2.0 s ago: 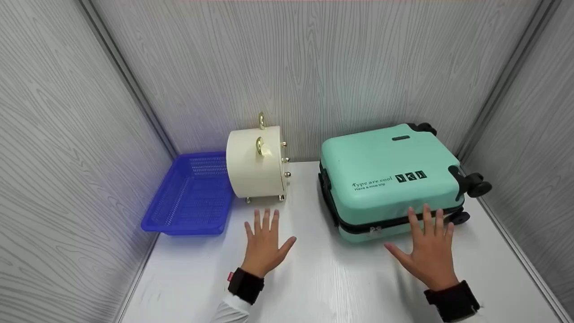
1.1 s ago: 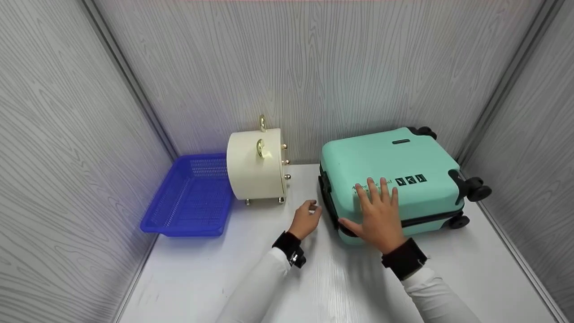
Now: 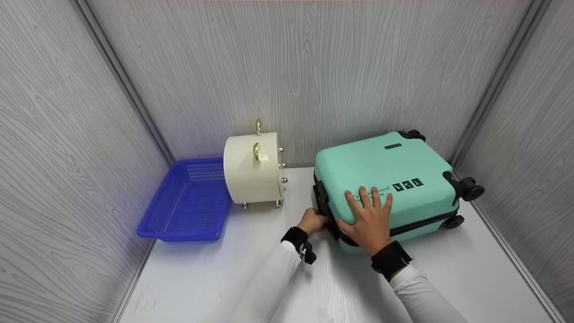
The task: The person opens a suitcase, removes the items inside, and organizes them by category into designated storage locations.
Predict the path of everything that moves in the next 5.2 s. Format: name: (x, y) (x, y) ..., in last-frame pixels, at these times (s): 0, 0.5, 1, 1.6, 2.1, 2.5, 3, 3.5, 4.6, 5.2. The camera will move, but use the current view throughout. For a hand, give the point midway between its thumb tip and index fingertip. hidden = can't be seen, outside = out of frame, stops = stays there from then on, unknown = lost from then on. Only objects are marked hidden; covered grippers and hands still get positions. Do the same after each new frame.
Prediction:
mint green suitcase: (387, 189) (385, 196) (383, 201) (385, 201) (381, 203) (369, 203) (361, 200) (354, 202) stops
left hand: (323, 215) (339, 237) (349, 250) (321, 178) (323, 184) (315, 196) (308, 202) (302, 204) (338, 268) (339, 263)
right hand: (338, 201) (360, 219) (383, 230) (421, 204) (419, 206) (413, 201) (403, 190) (401, 194) (407, 235) (410, 236)

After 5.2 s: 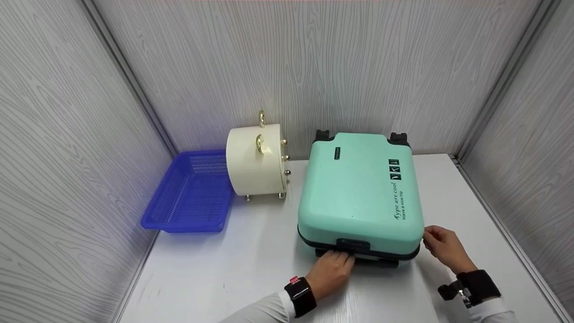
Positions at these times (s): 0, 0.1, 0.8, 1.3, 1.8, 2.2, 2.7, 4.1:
left hand: (343, 256) (343, 257) (348, 259) (348, 250) (350, 242) (350, 242) (365, 246) (300, 236)
right hand: (415, 229) (416, 230) (419, 251) (411, 258) (378, 248) (375, 247) (385, 203) (368, 204)

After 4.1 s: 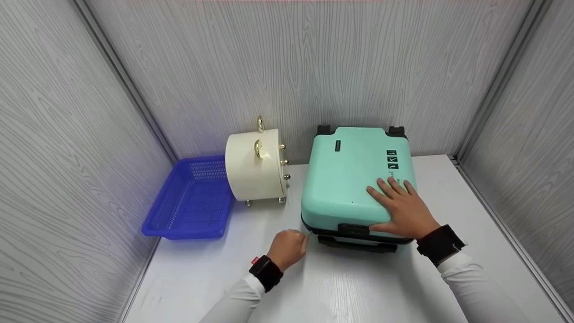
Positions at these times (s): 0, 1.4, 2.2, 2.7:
mint green suitcase: (360, 186) (359, 187) (360, 188) (372, 191)
left hand: (299, 237) (298, 193) (308, 178) (322, 198)
right hand: (366, 204) (367, 194) (410, 200) (431, 198)

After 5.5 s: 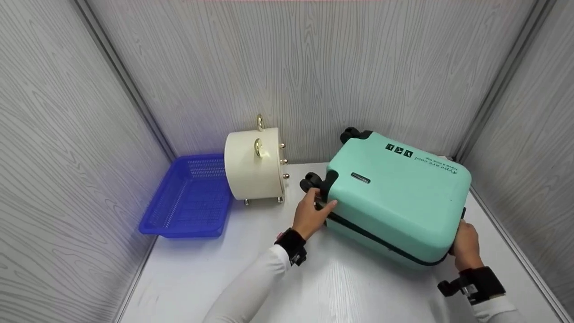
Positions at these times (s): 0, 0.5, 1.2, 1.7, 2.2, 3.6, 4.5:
left hand: (326, 193) (328, 202) (327, 193) (332, 205) (353, 225) (349, 197) (357, 199)
right hand: (451, 221) (453, 212) (435, 222) (447, 211) (456, 205) (431, 224) (382, 259)

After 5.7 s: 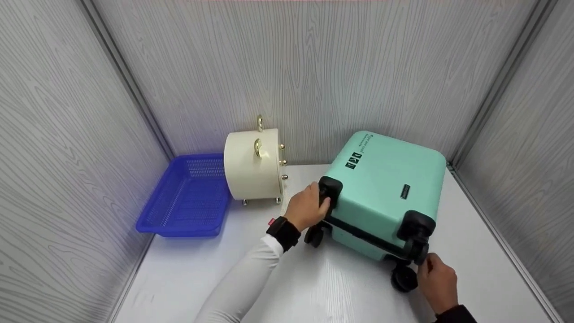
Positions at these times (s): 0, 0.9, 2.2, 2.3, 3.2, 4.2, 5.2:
left hand: (320, 191) (332, 202) (320, 226) (324, 233) (343, 242) (309, 220) (325, 185)
right hand: (419, 256) (418, 251) (348, 243) (347, 243) (408, 209) (423, 205) (434, 203)

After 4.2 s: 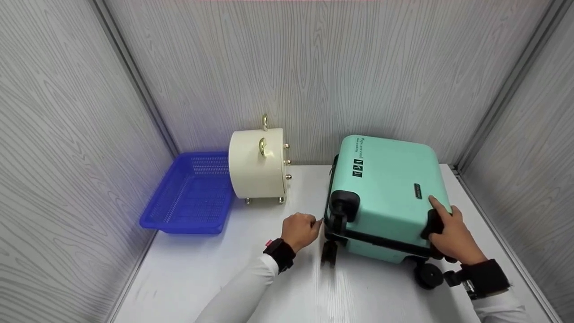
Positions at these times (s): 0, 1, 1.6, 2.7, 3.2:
mint green suitcase: (388, 197) (389, 198) (390, 199) (415, 189) hidden
left hand: (313, 221) (329, 187) (338, 189) (350, 197) unknown
right hand: (429, 210) (440, 208) (435, 214) (482, 161) unknown

